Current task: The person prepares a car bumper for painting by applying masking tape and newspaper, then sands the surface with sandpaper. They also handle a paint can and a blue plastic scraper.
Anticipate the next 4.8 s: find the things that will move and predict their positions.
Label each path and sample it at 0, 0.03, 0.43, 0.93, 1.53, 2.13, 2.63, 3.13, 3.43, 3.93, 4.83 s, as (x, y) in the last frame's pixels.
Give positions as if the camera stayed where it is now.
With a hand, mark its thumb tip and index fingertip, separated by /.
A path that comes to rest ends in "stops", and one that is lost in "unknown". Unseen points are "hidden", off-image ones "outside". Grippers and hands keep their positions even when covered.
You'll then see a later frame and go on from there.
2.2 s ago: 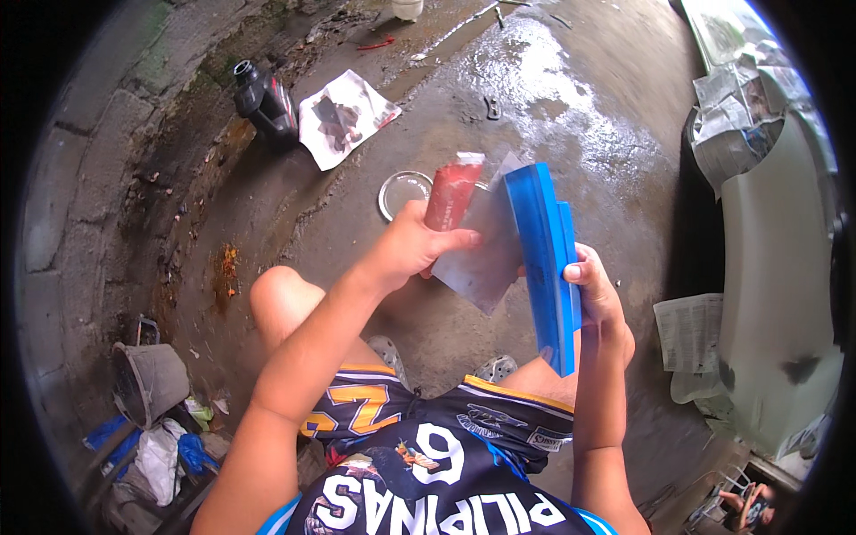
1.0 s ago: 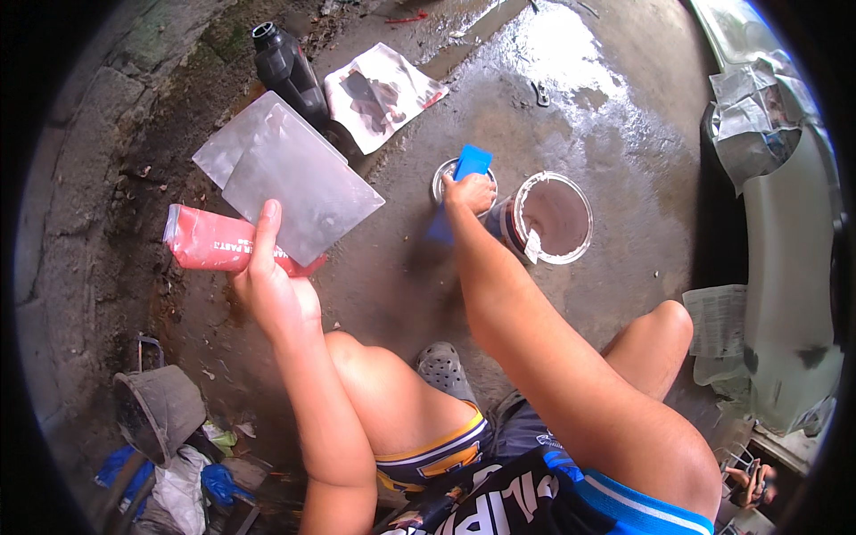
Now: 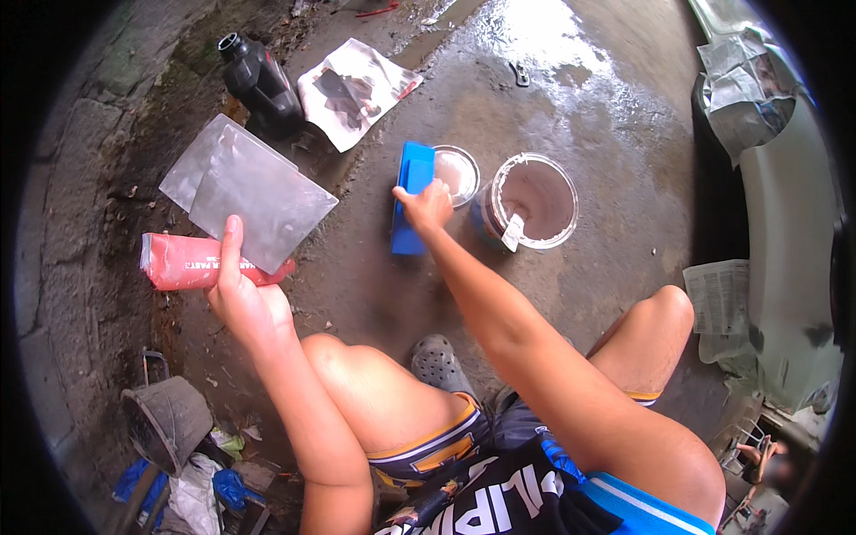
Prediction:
blue sanding block: (412, 198) (411, 201) (413, 299) (600, 265) (553, 312) (443, 250) (443, 247) (439, 242) (439, 260) (484, 321) (438, 273)
red hardener tube: (205, 263) (205, 262) (206, 242) (232, 195) (230, 198) (224, 207) (224, 205) (225, 207) (224, 208) (230, 202) (220, 222)
gray metal scraper sheet: (263, 201) (263, 199) (263, 192) (291, 152) (291, 150) (282, 156) (284, 153) (282, 157) (281, 158) (283, 154) (269, 169)
gray metal scraper sheet: (203, 167) (204, 166) (217, 158) (254, 114) (247, 114) (233, 129) (234, 128) (234, 129) (233, 131) (242, 124) (224, 144)
left hand: (230, 215)/(225, 216) (230, 216)/(226, 216) (233, 202)/(229, 204) (264, 161)/(261, 164) (262, 159)/(260, 162) (255, 170)/(250, 172) (257, 168)/(254, 168) (255, 171)/(252, 171) (254, 173)/(253, 174) (260, 166)/(259, 167) (244, 185)/(246, 185)
right hand: (395, 188)/(431, 184) (395, 195)/(429, 189) (412, 315)/(423, 270) (594, 287)/(618, 245) (554, 328)/(561, 284) (437, 271)/(453, 233) (437, 267)/(453, 232) (433, 265)/(447, 228) (427, 267)/(445, 233) (492, 351)/(488, 288) (419, 276)/(443, 240)

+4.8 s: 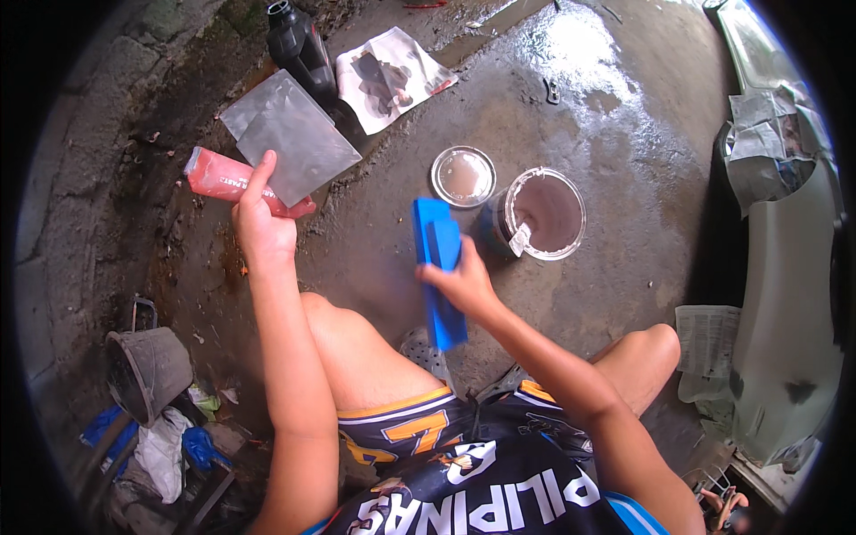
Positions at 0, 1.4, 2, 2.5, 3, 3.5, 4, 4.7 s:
blue sanding block: (440, 272) (638, 354) (654, 375) (662, 355) (689, 333) (667, 352) (561, 365) (431, 245)
red hardener tube: (241, 185) (471, 165) (368, 146) (318, 141) (384, 287) (472, 289) (441, 302) (243, 268)
gray metal scraper sheet: (298, 142) (613, 305) (641, 330) (650, 310) (672, 291) (654, 315) (510, 319) (279, 216)
gray metal scraper sheet: (259, 110) (641, 275) (666, 303) (675, 282) (700, 265) hidden hidden hidden
folded newspaper page: (389, 78) (389, 78) (390, 78) (368, 84) (315, 247) (402, 243) (408, 245) (408, 245)
left hand: (272, 153)/(273, 153) (493, 188)/(495, 172) (371, 113)/(361, 121) (334, 125)/(323, 122) (379, 270)/(384, 275) (483, 275)/(476, 276) (476, 312)/(461, 295) (256, 240)/(252, 234)
right hand: (422, 271)/(450, 241) (647, 386)/(624, 300) (664, 390)/(658, 328) (675, 377)/(662, 306) (704, 357)/(679, 286) (671, 386)/(650, 313) (573, 400)/(525, 333) (429, 263)/(422, 219)

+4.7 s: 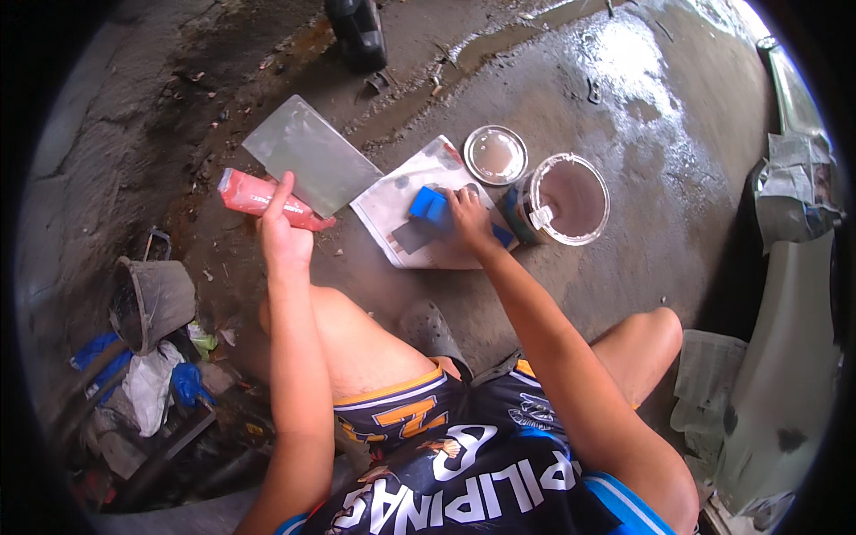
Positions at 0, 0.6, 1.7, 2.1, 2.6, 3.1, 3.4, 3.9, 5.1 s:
blue sanding block: (455, 217) (478, 232) stops
red hardener tube: (267, 201) (336, 161) (435, 43) (446, 187) (444, 227) (447, 219) (446, 217) (427, 248) hidden
gray metal scraper sheet: (312, 156) (414, 165) (750, 264) (675, 282) (664, 267) (654, 258) (656, 259) (654, 258) (649, 321)
gray metal scraper sheet: hidden hidden hidden hidden hidden hidden hidden (667, 240) (676, 369)
left hand: (285, 175)/(282, 170) (377, 164)/(363, 150) (474, 52)/(472, 51) (440, 187)/(449, 178) (439, 215)/(455, 212) (436, 205)/(456, 206) (439, 204)/(455, 205) (412, 244)/(413, 236) (652, 331)/(651, 306)
right hand: (449, 235)/(450, 190) (470, 300)/(473, 274) (771, 267)/(762, 264) (685, 289)/(680, 282) (682, 278)/(677, 272) (674, 267)/(670, 261) (676, 269)/(671, 263) (676, 263)/(668, 257) (704, 383)/(702, 361)

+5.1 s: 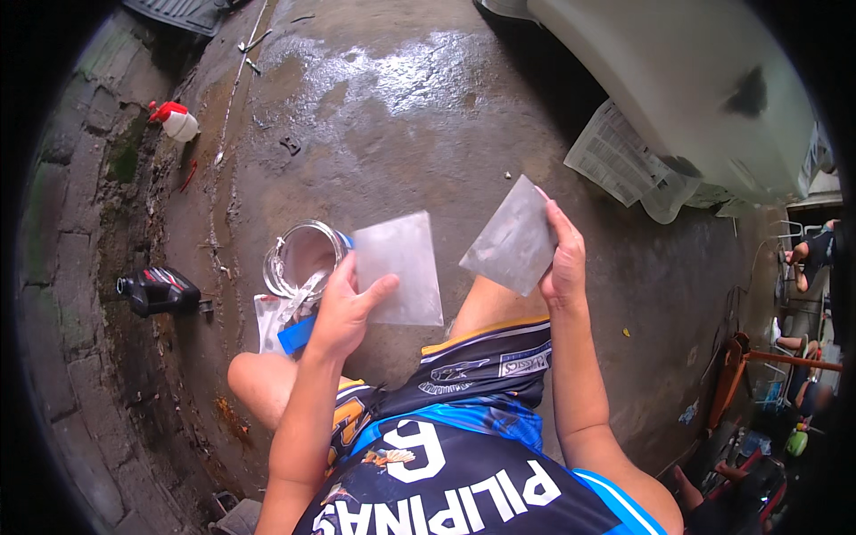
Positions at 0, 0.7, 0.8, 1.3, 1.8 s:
gray metal scraper sheet: (396, 270) (483, 222) (511, 205) (415, 198) (396, 343)
gray metal scraper sheet: (512, 237) (512, 259) (520, 230) (476, 278) (472, 248)
left hand: (398, 278)/(393, 256) (484, 227)/(485, 194) (490, 251)/(507, 218) (418, 152)/(411, 154) (430, 277)/(433, 263)
right hand: (555, 206)/(533, 193) (515, 241)/(489, 213) (510, 257)/(507, 210) (442, 311)/(469, 230) (452, 260)/(494, 195)

